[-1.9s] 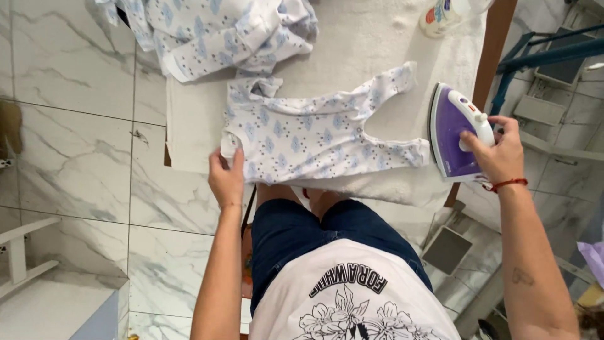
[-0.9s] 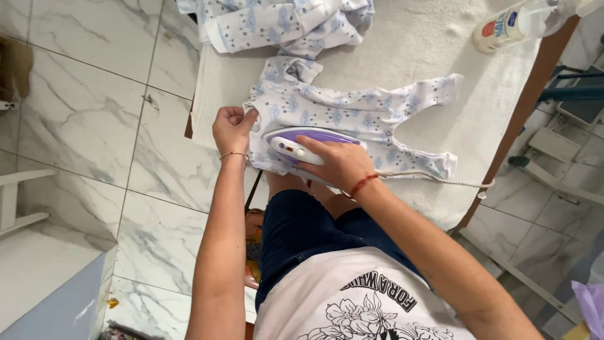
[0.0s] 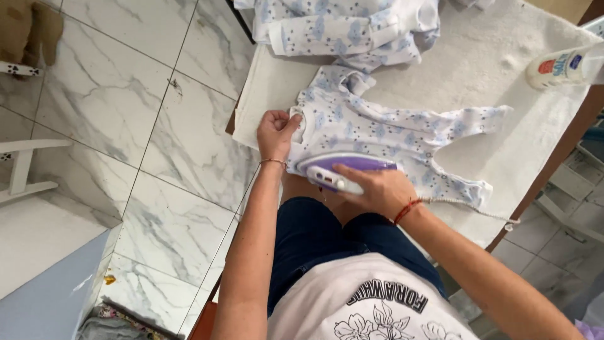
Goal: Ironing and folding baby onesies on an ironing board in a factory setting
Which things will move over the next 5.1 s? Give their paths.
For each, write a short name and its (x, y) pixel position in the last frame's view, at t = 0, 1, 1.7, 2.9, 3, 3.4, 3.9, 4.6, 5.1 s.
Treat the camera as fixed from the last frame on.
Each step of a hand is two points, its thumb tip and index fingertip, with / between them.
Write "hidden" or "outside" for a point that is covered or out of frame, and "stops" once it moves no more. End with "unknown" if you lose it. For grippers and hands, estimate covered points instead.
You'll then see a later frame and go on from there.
purple and white steam iron: (347, 176) (403, 183) (404, 143) (341, 115) (357, 119) (379, 153) (389, 180) (479, 257) (534, 208)
white baby onesie with blue clouds: (368, 142) (379, 139) (368, 125) (368, 132) (368, 132) (368, 132) (368, 132) (377, 137) (377, 138)
left hand: (299, 116)/(286, 117) (389, 90)/(392, 89) (341, 83)/(351, 66) (307, 57)/(302, 57) (300, 58)/(296, 57) (302, 65)/(303, 60) (302, 67)/(305, 63) (429, 203)/(434, 203) (434, 197)/(432, 185)
right hand: (339, 190)/(336, 165) (410, 195)/(420, 169) (416, 133)/(439, 126) (336, 125)/(338, 91) (350, 129)/(354, 92) (373, 143)/(395, 122) (392, 191)/(406, 159) (499, 258)/(518, 246) (563, 213)/(585, 198)

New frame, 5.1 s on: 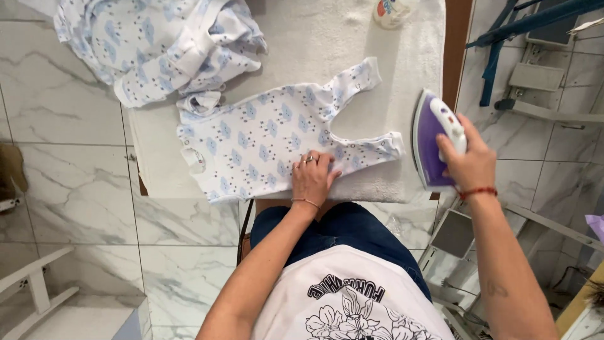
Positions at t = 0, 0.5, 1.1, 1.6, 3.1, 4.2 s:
purple and white steam iron: (440, 140) (434, 121) (438, 124) (438, 124) (438, 124) (297, 133)
white baby onesie with blue clouds: (262, 142) (261, 142) (261, 140) (260, 141) (262, 156) (231, 163)
left hand: (339, 171)/(330, 162) (344, 170)/(339, 170) (346, 183)/(338, 179) (344, 171)/(341, 170) (348, 158)/(336, 131) (193, 198)/(184, 195)
right hand: (441, 140)/(457, 116) (414, 112)/(422, 96) (364, 79)/(377, 64) (367, 76)/(368, 76) (391, 151)/(392, 147) (281, 151)/(263, 131)

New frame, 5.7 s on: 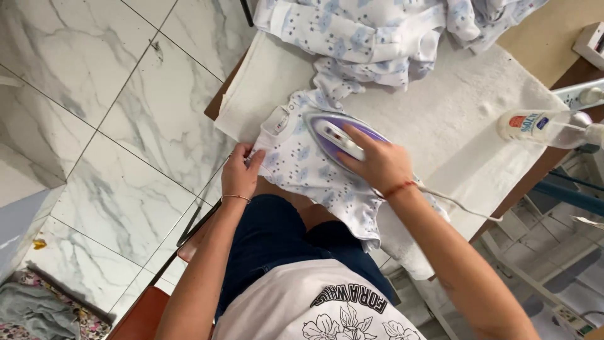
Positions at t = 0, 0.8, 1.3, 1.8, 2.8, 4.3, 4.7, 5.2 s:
purple and white steam iron: (347, 144) (468, 181) (468, 181) (467, 181) (465, 182) (401, 171) (372, 208) (363, 206)
white baby onesie with blue clouds: (316, 162) (382, 184) (482, 163) (517, 199) (388, 170) (388, 170) (396, 161) (397, 159)
left hand: (263, 149)/(252, 149) (349, 220)/(361, 208) outside (518, 171)/(538, 208) (314, 162)/(313, 150) (273, 146)/(259, 144) (300, 163)/(290, 163) (287, 166)/(283, 154)
right hand: (338, 156)/(341, 126) (468, 200)/(529, 155) (597, 210)/(572, 197) outside/(588, 329) (499, 215)/(531, 207) (405, 182)/(420, 160) (372, 224)/(374, 200) (359, 221)/(361, 196)

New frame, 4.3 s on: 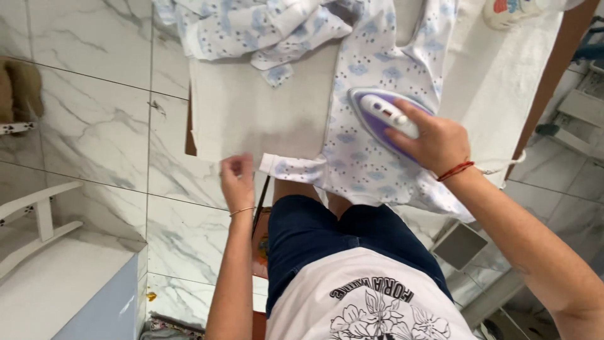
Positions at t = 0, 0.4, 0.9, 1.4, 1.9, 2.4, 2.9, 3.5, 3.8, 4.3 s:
purple and white steam iron: (394, 123) (376, 173) (364, 175) (348, 175) (389, 173) (496, 146) stops
white baby onesie with blue clouds: (377, 127) (382, 115) (384, 113) (382, 115) (382, 116) (378, 129) (373, 118) (375, 111) (378, 114) (384, 131)
left hand: (252, 156)/(241, 159) (275, 164)/(269, 166) (268, 170)/(261, 161) (253, 167)/(255, 162) (268, 169)/(249, 154) (332, 196)/(322, 183) (360, 189)/(357, 165) (377, 184)/(370, 159) (378, 189)/(383, 172) (353, 200)/(377, 194)
right hand: (383, 138)/(388, 109) (364, 194)/(355, 170) (351, 196)/(341, 172) (327, 199)/(320, 170) (391, 192)/(393, 159) (500, 147)/(524, 130) (446, 209)/(457, 204) (421, 191)/(426, 187) (391, 203)/(392, 189) (419, 218)/(406, 205)

